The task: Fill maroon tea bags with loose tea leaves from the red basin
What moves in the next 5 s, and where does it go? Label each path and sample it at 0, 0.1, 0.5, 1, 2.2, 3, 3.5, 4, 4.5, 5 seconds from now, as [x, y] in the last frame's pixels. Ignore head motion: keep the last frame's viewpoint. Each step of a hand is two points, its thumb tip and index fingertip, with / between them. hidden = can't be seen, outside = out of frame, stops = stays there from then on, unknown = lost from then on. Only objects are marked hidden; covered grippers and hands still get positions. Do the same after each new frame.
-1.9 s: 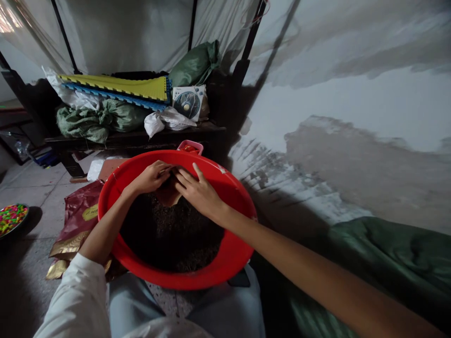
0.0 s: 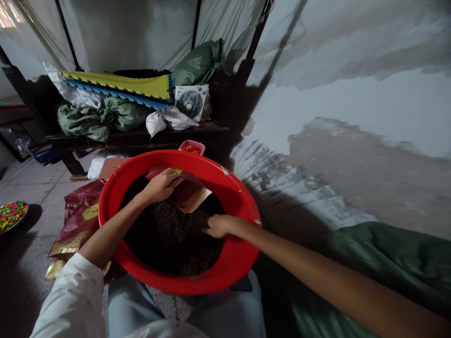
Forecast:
maroon tea bag with gold label: [182, 190] [182, 190] [182, 189] [179, 189] [183, 193] [179, 184] [172, 165] [179, 175] [177, 166] [176, 180]
left hand: [180, 179]/[185, 177] [180, 179]/[185, 177] [180, 179]/[185, 177] [180, 179]/[183, 180] [184, 186]/[190, 184] [174, 170]/[176, 165] [145, 150]/[153, 148] [159, 169]/[163, 164] [148, 156]/[157, 153] [156, 168]/[156, 171]

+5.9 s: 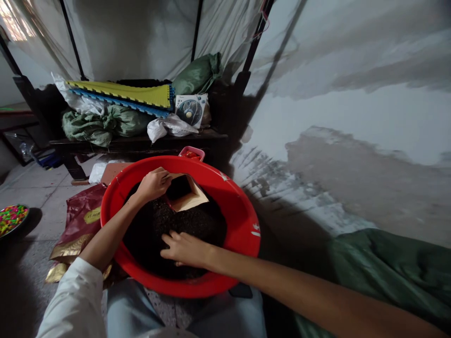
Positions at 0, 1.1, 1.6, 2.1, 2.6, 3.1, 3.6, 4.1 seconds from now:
maroon tea bag with gold label: [181, 192] [178, 188] [178, 189] [179, 190] [171, 178] [175, 188] stops
left hand: [171, 178]/[168, 183] [166, 173]/[161, 180] [166, 173]/[162, 180] [168, 174]/[164, 181] [163, 174]/[164, 178] stops
right hand: [175, 262]/[165, 253] [172, 276]/[165, 262] [196, 278]/[190, 241] [174, 258]/[162, 244] [161, 201]/[159, 188] [148, 268]/[139, 247] [198, 256]/[200, 238] [175, 272]/[168, 253]

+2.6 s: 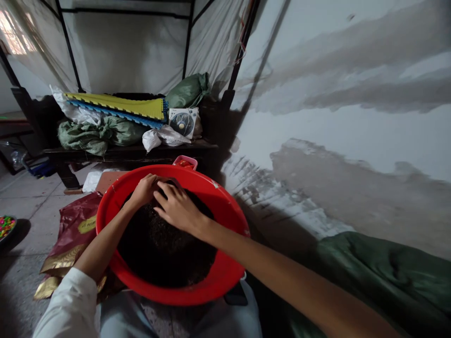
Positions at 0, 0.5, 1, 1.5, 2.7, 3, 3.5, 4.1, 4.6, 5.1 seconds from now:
maroon tea bag with gold label: [166, 186] [170, 195] [170, 196] [171, 198] [162, 196] [166, 191] [164, 196] [162, 191] [170, 183] [175, 202]
left hand: [158, 182]/[159, 186] [158, 179]/[155, 187] [159, 180]/[155, 187] [159, 181]/[158, 188] [159, 182]/[162, 185] [158, 182]/[159, 188] [158, 182]/[161, 184] [151, 177]/[155, 177] [152, 184]/[156, 177] [148, 167]/[146, 168]
right hand: [157, 208]/[154, 195] [143, 278]/[134, 256] [193, 264]/[195, 245] [171, 282]/[163, 262] [161, 199]/[163, 198] [157, 214]/[165, 209] [169, 206]/[167, 208] [177, 197]/[172, 194] [185, 184]/[179, 185] [196, 168]/[193, 165]

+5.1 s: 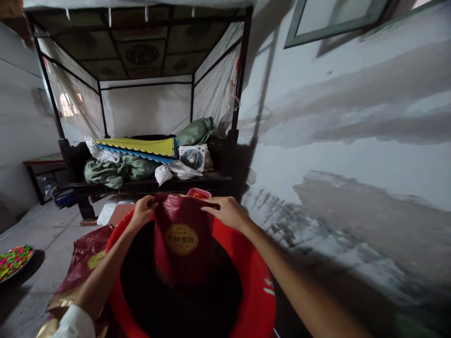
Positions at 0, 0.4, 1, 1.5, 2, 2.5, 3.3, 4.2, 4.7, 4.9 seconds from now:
maroon tea bag with gold label: [183, 240] [182, 210] [186, 230] [198, 271] [204, 282] [204, 283] [205, 278] stops
left hand: [158, 203]/[155, 204] [155, 192]/[156, 192] [168, 230]/[167, 234] [170, 225]/[165, 230] [178, 232]/[177, 231] [177, 236]/[174, 234] [185, 234]/[184, 231] [199, 237]/[198, 236] [204, 237]/[201, 234] [206, 238]/[204, 235]
right hand: [203, 206]/[199, 203] [206, 193]/[200, 191] [215, 230]/[201, 228] [214, 229]/[210, 223] [179, 230]/[178, 230] [185, 234]/[186, 235] [206, 236]/[203, 235] [222, 239]/[218, 239] [231, 239]/[227, 239] [232, 238]/[228, 239]

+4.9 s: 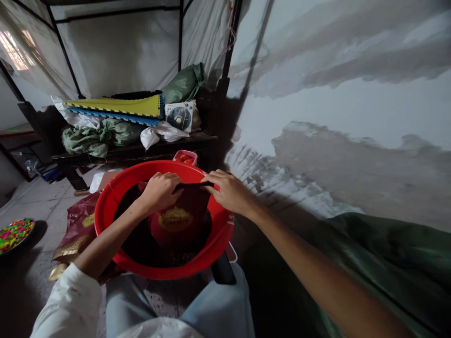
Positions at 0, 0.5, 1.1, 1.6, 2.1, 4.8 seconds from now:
maroon tea bag with gold label: [178, 218] [177, 219] [176, 218] [178, 221] [178, 226] outside
left hand: [181, 189]/[179, 187] [187, 190]/[186, 188] [191, 190]/[190, 189] [174, 193]/[171, 190] [169, 199]/[157, 196] outside
right hand: [203, 185]/[199, 187] [203, 187]/[201, 187] [200, 187]/[200, 189] [204, 190]/[207, 192] [206, 197]/[211, 200] [223, 291]/[231, 281]

